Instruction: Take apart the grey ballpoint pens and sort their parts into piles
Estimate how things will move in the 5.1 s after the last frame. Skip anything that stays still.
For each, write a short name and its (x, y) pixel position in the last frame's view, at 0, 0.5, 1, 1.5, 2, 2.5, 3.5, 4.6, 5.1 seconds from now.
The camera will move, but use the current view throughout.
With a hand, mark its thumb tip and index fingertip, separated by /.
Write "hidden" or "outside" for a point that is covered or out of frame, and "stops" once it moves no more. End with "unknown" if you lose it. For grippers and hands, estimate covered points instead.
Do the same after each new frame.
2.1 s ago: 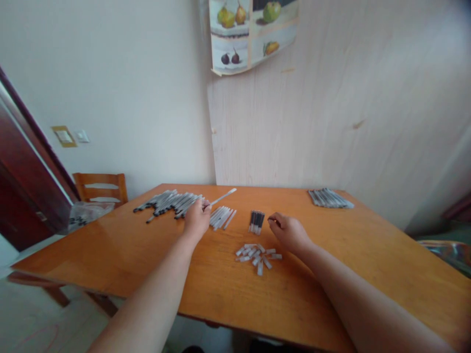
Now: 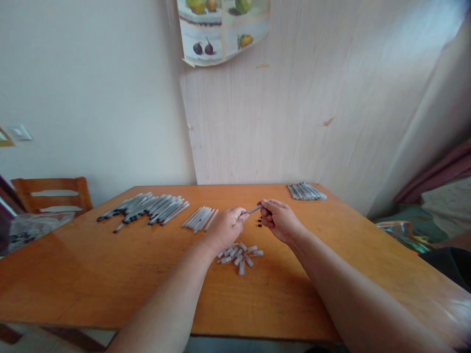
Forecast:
grey ballpoint pen: (248, 213) (247, 215) (245, 216) (237, 213) (227, 208) (224, 207) (223, 208) (231, 207) (230, 208)
translucent pen cap: (261, 206) (259, 208) (257, 209) (282, 195) (255, 231) (246, 240) (248, 244) hidden hidden
black pen tip: hidden hidden hidden hidden hidden hidden (225, 224) (244, 222) (244, 221)
left hand: (248, 217)/(249, 221) (247, 217)/(249, 222) (246, 216)/(249, 222) (237, 211)/(240, 221) (225, 205)/(230, 212) (224, 205)/(228, 211) (225, 209)/(228, 207) (236, 209)/(234, 209) (236, 208)/(234, 209)
right hand: (262, 201)/(262, 207) (261, 202)/(260, 208) (261, 203)/(260, 208) (282, 193)/(283, 196) (254, 228)/(256, 228) (252, 239)/(253, 241) (249, 230)/(253, 236) (243, 221)/(247, 232) (244, 221)/(246, 230)

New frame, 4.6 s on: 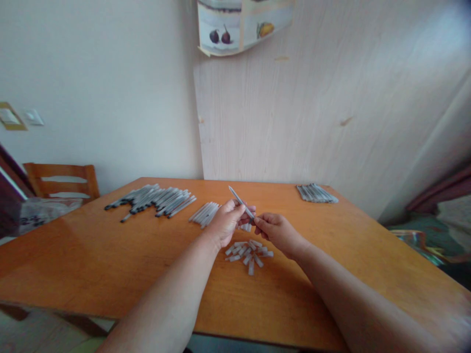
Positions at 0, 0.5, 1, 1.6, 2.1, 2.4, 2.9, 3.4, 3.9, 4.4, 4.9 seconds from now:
right hand: (254, 219)/(257, 231) (255, 219)/(256, 229) (255, 218)/(256, 227) (255, 220)/(256, 228) (255, 222)/(256, 228) (256, 220)/(256, 226) (256, 220)/(256, 223) stops

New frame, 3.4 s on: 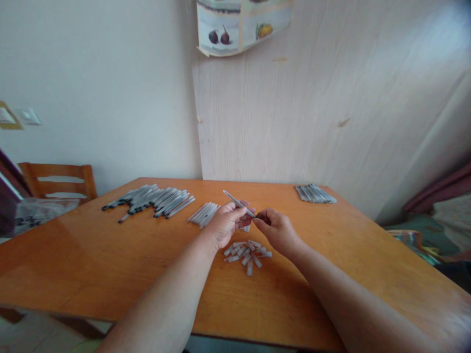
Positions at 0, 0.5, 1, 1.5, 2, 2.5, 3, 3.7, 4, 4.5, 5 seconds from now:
grey ballpoint pen: (239, 204) (238, 205) (239, 205) (233, 205) (225, 202) (225, 202) stops
black pen tip: (255, 217) (255, 216) (256, 217) (255, 218) (274, 207) (273, 228) (273, 228) (272, 229) hidden hidden hidden
left hand: (248, 209)/(247, 207) (247, 207)/(247, 206) (248, 208)/(247, 208) (242, 205)/(241, 208) (234, 203)/(233, 205) (234, 203)/(233, 206) (235, 203)/(234, 206) (237, 204)/(236, 207) stops
right hand: (255, 220)/(256, 222) (256, 220)/(257, 221) (256, 221)/(257, 220) (256, 223)/(257, 222) (274, 210)/(276, 212) (274, 231)/(274, 229) (274, 230)/(274, 227) (275, 234)/(274, 235) (281, 219)/(282, 221) (280, 221)/(281, 222) (278, 216)/(278, 219)

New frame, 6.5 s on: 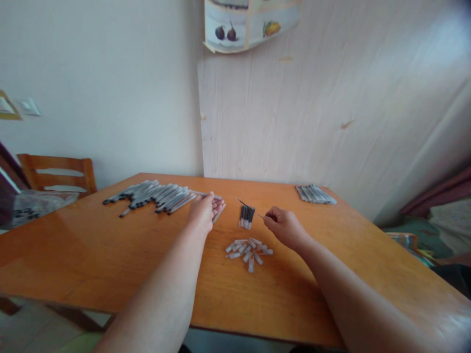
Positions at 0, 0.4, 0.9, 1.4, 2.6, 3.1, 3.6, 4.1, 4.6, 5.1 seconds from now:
grey ballpoint pen: (205, 195) (211, 195) (215, 196) (219, 196) (220, 196) (206, 186) (198, 194) (190, 200) (197, 208) (198, 209)
left hand: (214, 193)/(214, 196) (221, 194)/(220, 197) (226, 196)/(224, 200) (228, 197)/(227, 201) (231, 202)/(228, 201) (215, 192)/(214, 193) unknown
right hand: (267, 219)/(268, 224) (267, 220)/(269, 225) (260, 223)/(264, 228) (256, 223)/(257, 229) (255, 228)/(250, 226) (259, 223)/(256, 224) stops

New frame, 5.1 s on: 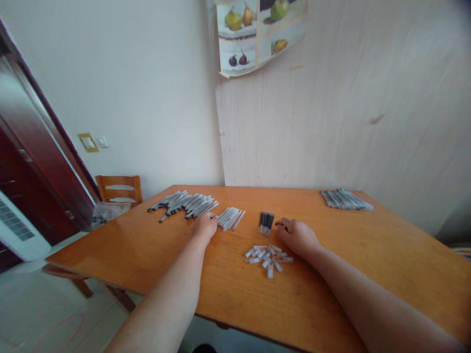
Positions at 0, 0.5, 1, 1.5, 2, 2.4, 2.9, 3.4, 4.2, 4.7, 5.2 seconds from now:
grey ballpoint pen: hidden hidden (206, 211) (206, 211) (208, 215) (208, 213) (234, 201) (269, 212) (258, 211) (258, 210) (257, 207)
translucent pen cap: hidden hidden (215, 204) (215, 204) (219, 208) (218, 207) (247, 194) (287, 212) (269, 228) (269, 227) (268, 223)
left hand: (218, 218)/(217, 218) (215, 216)/(216, 218) (193, 216)/(193, 210) (199, 219)/(198, 216) (201, 219)/(200, 218) (201, 219)/(200, 219) (224, 207)/(224, 207) (258, 213)/(259, 213) (260, 208)/(262, 210) (263, 208)/(263, 212) (264, 205)/(262, 211)
right hand: (281, 227)/(277, 227) (281, 227)/(277, 227) (280, 227)/(277, 227) (281, 227)/(277, 227) (280, 227)/(277, 228) (280, 226)/(277, 227) (283, 218)/(280, 222) (289, 211)/(286, 210) (267, 227)/(269, 235) stops

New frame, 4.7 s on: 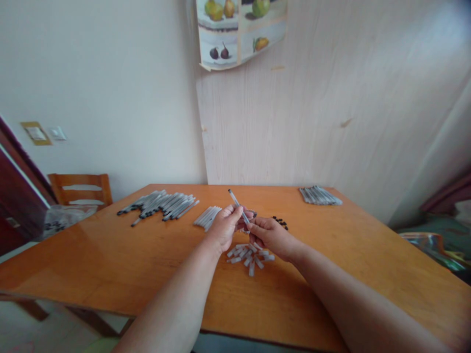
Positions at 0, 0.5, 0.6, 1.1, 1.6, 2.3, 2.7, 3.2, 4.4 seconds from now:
grey ballpoint pen: (240, 209) (239, 206) (239, 206) (218, 201) (222, 202) (234, 206) (247, 216) (251, 204) (242, 207)
translucent pen cap: (249, 227) (249, 223) (250, 223) (259, 226) (259, 244) stops
left hand: (244, 207)/(245, 211) (245, 204)/(243, 210) (241, 202)/(239, 209) (224, 197)/(223, 204) (229, 201)/(227, 206) (239, 208)/(238, 211) (248, 221)/(250, 219) (246, 212)/(241, 205) (248, 208)/(248, 211)
right hand: (247, 225)/(252, 236) (249, 226)/(251, 234) (249, 228)/(252, 235) (259, 227)/(260, 233) (263, 241)/(267, 245) (266, 231)/(262, 231) (265, 209)/(264, 225) (266, 213)/(265, 222) (258, 216)/(261, 227)

